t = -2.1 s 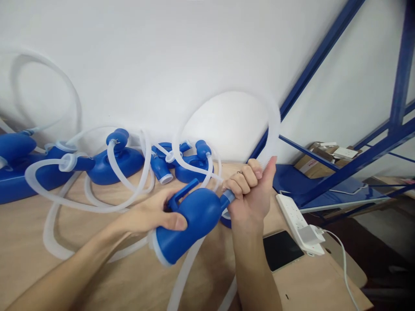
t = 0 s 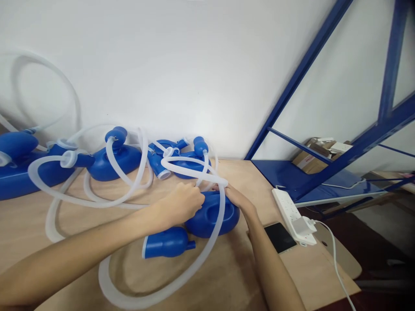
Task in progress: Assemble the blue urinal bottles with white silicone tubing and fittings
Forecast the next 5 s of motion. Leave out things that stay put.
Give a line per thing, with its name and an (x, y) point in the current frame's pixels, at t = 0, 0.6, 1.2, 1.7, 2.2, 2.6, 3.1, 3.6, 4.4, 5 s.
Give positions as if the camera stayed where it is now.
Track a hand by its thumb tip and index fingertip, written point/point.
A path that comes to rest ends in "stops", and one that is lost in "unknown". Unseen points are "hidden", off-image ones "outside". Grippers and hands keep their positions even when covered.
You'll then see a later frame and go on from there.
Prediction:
white corrugated tube with cap fitting: (211, 242) (213, 243) (229, 253) (216, 249) (231, 258) (230, 261) (235, 265) (233, 272) (235, 202) (250, 215)
small white ring: hidden hidden hidden (179, 193) (181, 187) (173, 183) (161, 177) (147, 169) (128, 204) (121, 184)
translucent round lid with strap: hidden hidden hidden (105, 210) (131, 213) (150, 214) (135, 215) (113, 217) (95, 230) (95, 230)
left hand: (197, 204)/(191, 212) (189, 197)/(174, 199) (175, 192)/(173, 200) (155, 184)/(149, 165) (187, 203)/(177, 204) (186, 204)/(174, 205) (180, 208)/(167, 208) (158, 183)/(145, 179) (130, 207)/(119, 207) (136, 179)/(126, 186)
right hand: (215, 186)/(209, 188) (215, 186)/(213, 191) (217, 186)/(213, 189) (218, 184)/(216, 189) (218, 186)/(215, 188) (218, 184)/(214, 188) (221, 185)/(218, 187) (226, 195)/(236, 176) (228, 288)/(219, 291) (250, 262)/(242, 248)

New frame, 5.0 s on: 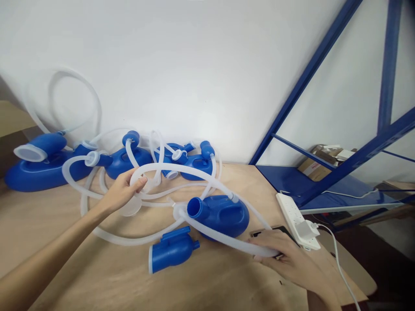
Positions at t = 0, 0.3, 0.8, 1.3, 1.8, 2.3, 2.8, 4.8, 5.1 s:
white corrugated tube with cap fitting: (253, 212) (248, 205) (246, 199) (235, 194) (228, 186) (212, 165) (215, 165) hidden (249, 209)
small white ring: (138, 180) (142, 186) (143, 186) (140, 186) (165, 186) (189, 185) hidden hidden (185, 187)
left hand: (152, 176)/(141, 182) (144, 168)/(135, 189) (145, 167)/(136, 191) (143, 171)/(132, 191) (166, 181)/(159, 188) (204, 175)/(187, 182) (202, 168)/(189, 172) (201, 189)/(191, 199) (198, 185)/(189, 193)
right hand: (253, 256)/(245, 245) (251, 266)/(240, 249) (236, 250)/(229, 238) (277, 214)/(268, 210) (257, 181)/(255, 178) (223, 178)/(222, 171) (221, 172)/(218, 169) unknown

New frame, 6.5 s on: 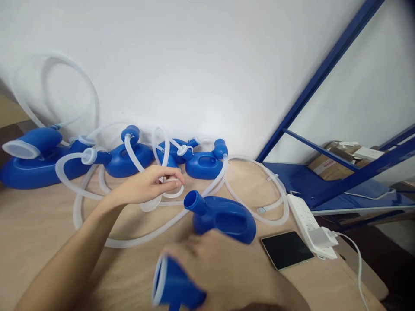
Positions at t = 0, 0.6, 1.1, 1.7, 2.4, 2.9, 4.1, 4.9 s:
blue funnel cup with handle: (178, 283) (217, 189) (222, 191) (208, 216) (270, 189) hidden (208, 210) (227, 209)
large white ring: (159, 279) (197, 182) (178, 180) (191, 183) (253, 167) hidden (259, 198) (259, 198)
small white ring: (172, 188) hidden hidden (189, 185) (251, 169) (239, 184) stops
translucent round lid with strap: (150, 203) (150, 203) (150, 203) (150, 203) (154, 208) (160, 208) (188, 189) (201, 187)
left hand: (184, 182)/(183, 187) (200, 188)/(198, 176) (187, 187)/(182, 187) (192, 175)/(193, 176) (182, 163)/(178, 176) (176, 156)/(177, 177) (191, 174)/(204, 178) (205, 187)/(203, 191)
right hand: (178, 302)/(164, 256) (211, 199)/(201, 174) (222, 198)/(207, 177) (207, 241)/(191, 197) (261, 195)/(254, 176) unknown

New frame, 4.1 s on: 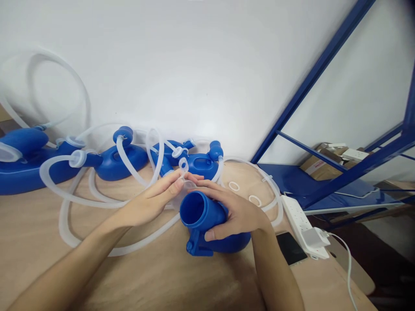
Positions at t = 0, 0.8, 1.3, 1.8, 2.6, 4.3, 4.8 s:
blue funnel cup with handle: (203, 214) (223, 212) (258, 198) (264, 193) (236, 196) hidden hidden
blue urinal bottle: (226, 238) (226, 238) (226, 238) (226, 238) (217, 227) hidden hidden
translucent round lid with strap: (182, 192) (196, 190) (238, 180) hidden hidden (257, 188) (257, 188)
left hand: (186, 178)/(199, 181) (199, 190)/(198, 194) (197, 212)/(205, 184) (189, 209)/(198, 187) (188, 226)/(199, 210) unknown
right hand: (204, 247)/(185, 192) (219, 235)/(203, 191) (249, 214)/(241, 180) (254, 196)/(252, 179) (228, 178)/(230, 162) (205, 175)/(205, 163) (187, 157)/(188, 151)

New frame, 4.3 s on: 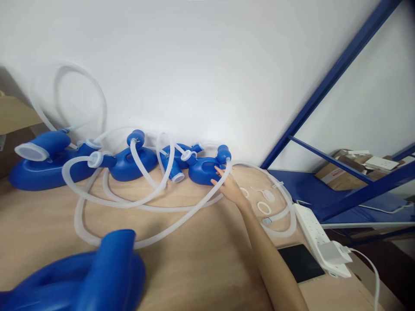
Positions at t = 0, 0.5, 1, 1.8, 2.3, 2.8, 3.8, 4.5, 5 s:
blue urinal bottle: (205, 172) (204, 173) (204, 186) (205, 187) (205, 186) (204, 186) (202, 187) (202, 188) (205, 188)
white corrugated tube with cap fitting: (139, 244) (139, 244) (139, 244) (144, 265) (145, 261) (145, 257) (142, 259) (138, 256) (140, 241)
right hand: (213, 180)/(213, 168) (196, 161)/(197, 154) (194, 168)/(195, 169) (193, 172)/(193, 171) (196, 168)/(199, 162) (197, 170)/(200, 161) (196, 172)/(195, 171) stops

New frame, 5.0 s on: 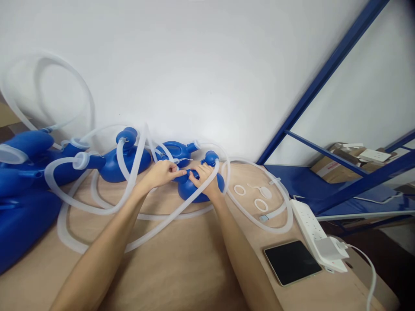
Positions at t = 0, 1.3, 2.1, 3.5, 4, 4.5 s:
blue funnel cup with handle: (211, 159) (217, 160) (225, 132) (160, 137) (176, 142) (164, 161)
white corrugated tube with cap fitting: (131, 246) (112, 243) (101, 245) (142, 262) (140, 255) (139, 267)
small white ring: (174, 170) (262, 192) stops
left hand: (187, 170)/(170, 177) (212, 165)/(209, 165) (207, 192)/(210, 185) (155, 124)/(141, 113) (159, 128)/(146, 133) (151, 135)/(155, 143)
right hand: (191, 171)/(190, 170) (196, 173)/(193, 158) (226, 141)/(212, 151) (188, 161)/(189, 167) (192, 162)/(194, 163) (183, 173)/(177, 173)

